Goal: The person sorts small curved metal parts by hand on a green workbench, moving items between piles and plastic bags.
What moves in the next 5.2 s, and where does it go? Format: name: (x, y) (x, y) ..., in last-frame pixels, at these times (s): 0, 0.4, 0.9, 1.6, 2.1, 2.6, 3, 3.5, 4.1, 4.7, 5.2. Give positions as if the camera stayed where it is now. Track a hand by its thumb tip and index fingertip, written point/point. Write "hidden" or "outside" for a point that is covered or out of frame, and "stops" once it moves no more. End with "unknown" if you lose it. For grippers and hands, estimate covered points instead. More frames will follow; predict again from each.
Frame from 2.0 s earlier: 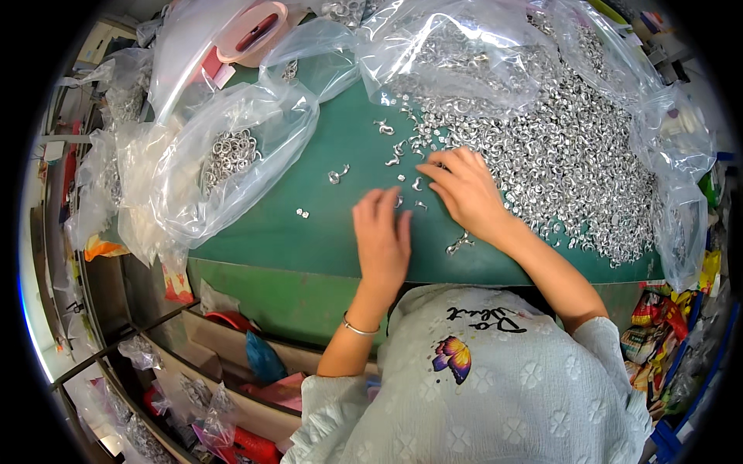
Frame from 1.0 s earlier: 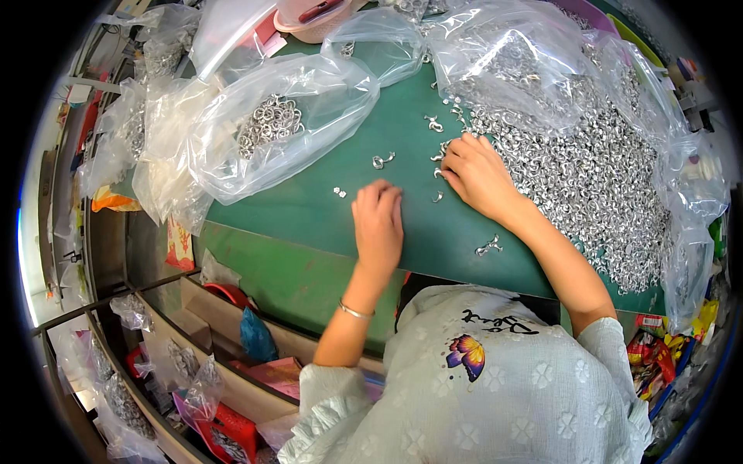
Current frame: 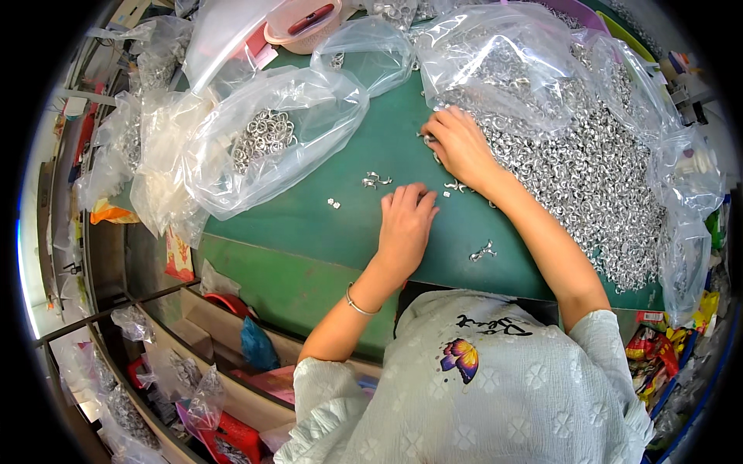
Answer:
small bunch of curved metal hooks: hidden hidden hidden hidden hidden hidden hidden hidden hidden (432, 236) (409, 228)
left hand: (432, 210)/(433, 193) (436, 220)/(440, 202) (428, 183)/(430, 166) (431, 207)/(435, 196) (451, 248)/(453, 223) (435, 248)/(442, 234) (442, 248)/(443, 222) (436, 252)/(442, 237) (435, 252)/(437, 237) (440, 253)/(442, 235) (418, 243)/(416, 229)
right hand: (430, 145)/(424, 132) (463, 199)/(455, 190) (463, 202)/(456, 191) (472, 208)/(474, 199) (464, 210)/(459, 200) (469, 205)/(467, 194) (448, 231)/(451, 226) (494, 171)/(497, 165) (452, 220)/(456, 213) (467, 183)/(466, 169) (458, 201)/(447, 183)

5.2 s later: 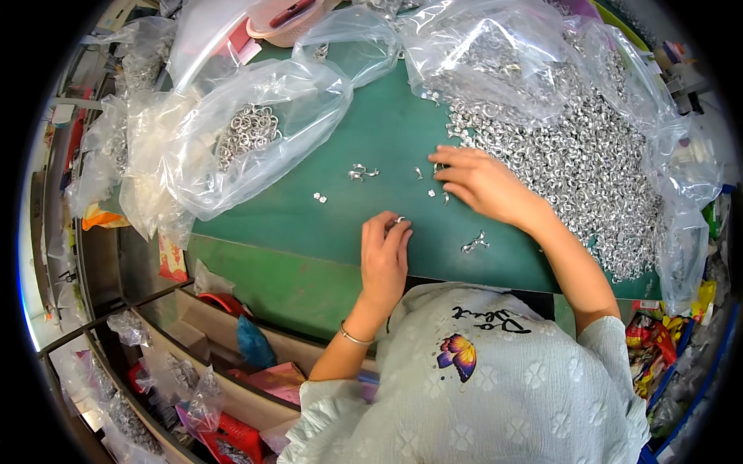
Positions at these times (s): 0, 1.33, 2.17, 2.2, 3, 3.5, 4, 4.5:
left hand: (408, 236)/(406, 221) (400, 233)/(412, 210) (418, 232)/(411, 214) (419, 232)/(412, 214) (462, 249)/(462, 226) (439, 244)/(444, 225) (426, 196)/(426, 180) (443, 224)/(448, 215)
right hand: (449, 191)/(436, 173) (448, 186)/(442, 173) (466, 193)/(469, 185) (468, 190)/(470, 183) (485, 241)/(485, 234) (446, 212)/(446, 200) (448, 178)/(443, 160) (467, 158)/(465, 145)

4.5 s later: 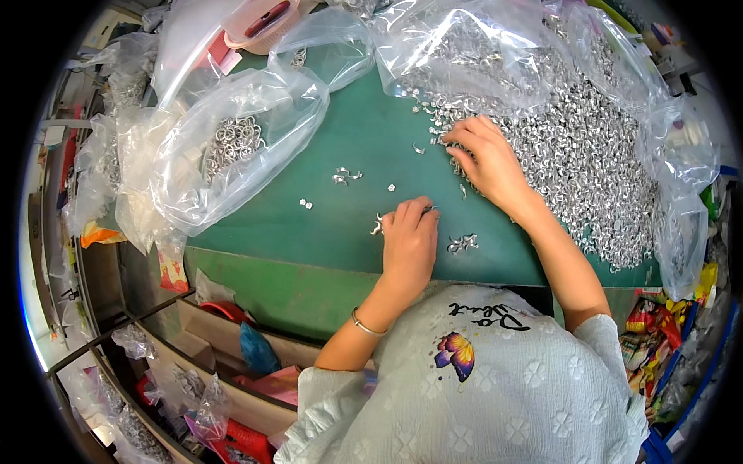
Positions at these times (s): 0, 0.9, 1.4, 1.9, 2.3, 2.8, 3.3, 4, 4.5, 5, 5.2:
small curved silver part: hidden hidden hidden hidden hidden hidden hidden hidden (432, 144) (423, 140) (409, 151)
left hand: (432, 223)/(435, 213) (429, 208)/(431, 195) (432, 211)/(430, 203) (434, 215)/(433, 207) (431, 213)/(432, 201) (432, 215)/(435, 202) (433, 215)/(438, 206) (376, 177)/(379, 167) (405, 178)/(405, 171) (411, 182)/(410, 174) (367, 168)/(364, 165)
right hand: (452, 154)/(449, 141) (448, 140)/(446, 129) (460, 149)/(459, 143) (465, 149)/(467, 146) (443, 193)/(447, 189) (470, 145)/(470, 142) (461, 150)/(462, 148) (421, 177)/(423, 173) (445, 140)/(445, 137) (427, 139)/(430, 133) (414, 149)/(416, 143)

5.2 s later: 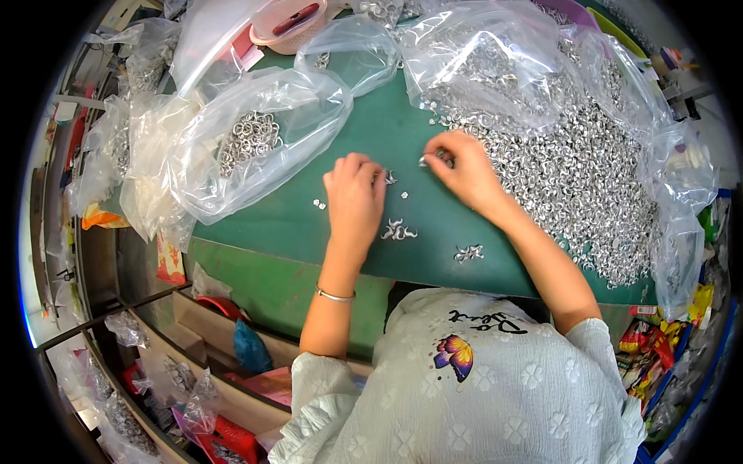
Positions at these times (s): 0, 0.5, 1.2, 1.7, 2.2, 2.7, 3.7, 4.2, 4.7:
small bunch of silver metal parts: (360, 181) (365, 179) (374, 177) (374, 169) (377, 146) (367, 137) stops
left hand: (381, 175)/(379, 171) (394, 185)/(400, 175) (370, 196)/(359, 158) (372, 191)/(367, 155) (366, 168)/(386, 149) (412, 221)/(416, 199) (441, 159)/(447, 138) (458, 223)/(465, 211) (464, 247)/(478, 233)
right hand: (428, 160)/(430, 154) (465, 157)/(462, 149) (396, 175)/(396, 167) (389, 173)/(384, 158) (468, 143)/(467, 128) (465, 164)/(465, 141) (470, 194)/(473, 187) (476, 226)/(478, 223) (488, 212)/(484, 194)

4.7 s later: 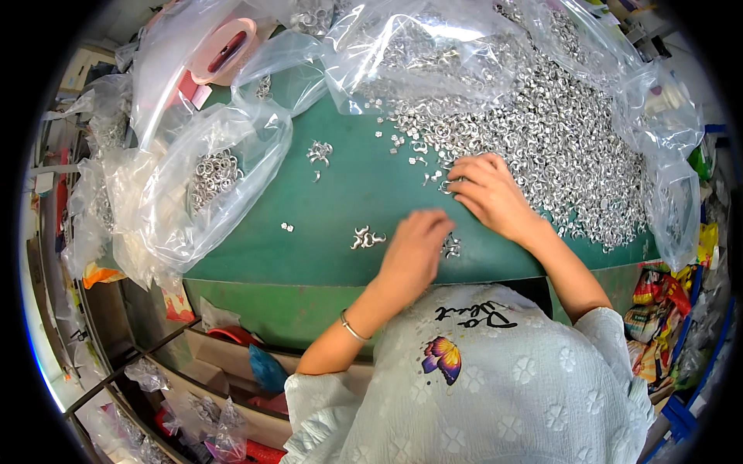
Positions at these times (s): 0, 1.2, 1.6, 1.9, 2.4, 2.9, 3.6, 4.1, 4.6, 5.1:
small curved silver part: hidden hidden hidden hidden hidden hidden (438, 165) (399, 198) hidden hidden
left hand: (439, 240)/(450, 223) (384, 192)/(383, 184) (345, 177)/(340, 159) (325, 170)/(316, 156) (372, 187)/(373, 169) (364, 201)/(361, 179) (369, 197)/(366, 178) (388, 210)/(388, 192) (350, 206)/(358, 177) (422, 193)/(420, 186)
right hand: (458, 199)/(449, 181) (417, 143)/(418, 140) (436, 160)/(430, 155) (421, 145)/(416, 140) (455, 187)/(453, 179) (382, 198)/(381, 192) (447, 170)/(448, 165) (409, 205)/(409, 199) (458, 173)/(458, 170) (457, 175)/(456, 173)

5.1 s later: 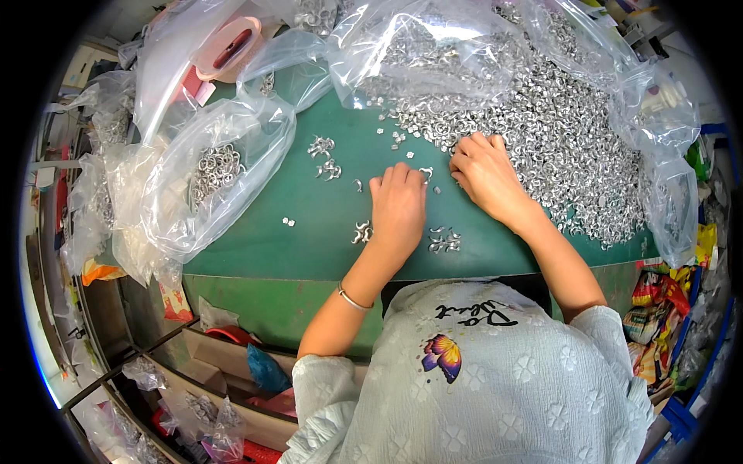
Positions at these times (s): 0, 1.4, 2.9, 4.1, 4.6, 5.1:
left hand: (423, 190)/(422, 182) (419, 220)/(422, 206) (397, 164)/(402, 138) (402, 163)/(408, 149) (407, 161)/(410, 147) (445, 179)/(441, 150)
right hand: (458, 172)/(457, 170) (451, 212)/(452, 205) (441, 177)/(432, 156) (470, 118)/(475, 116) (445, 140)/(445, 138) (455, 156)/(456, 158)

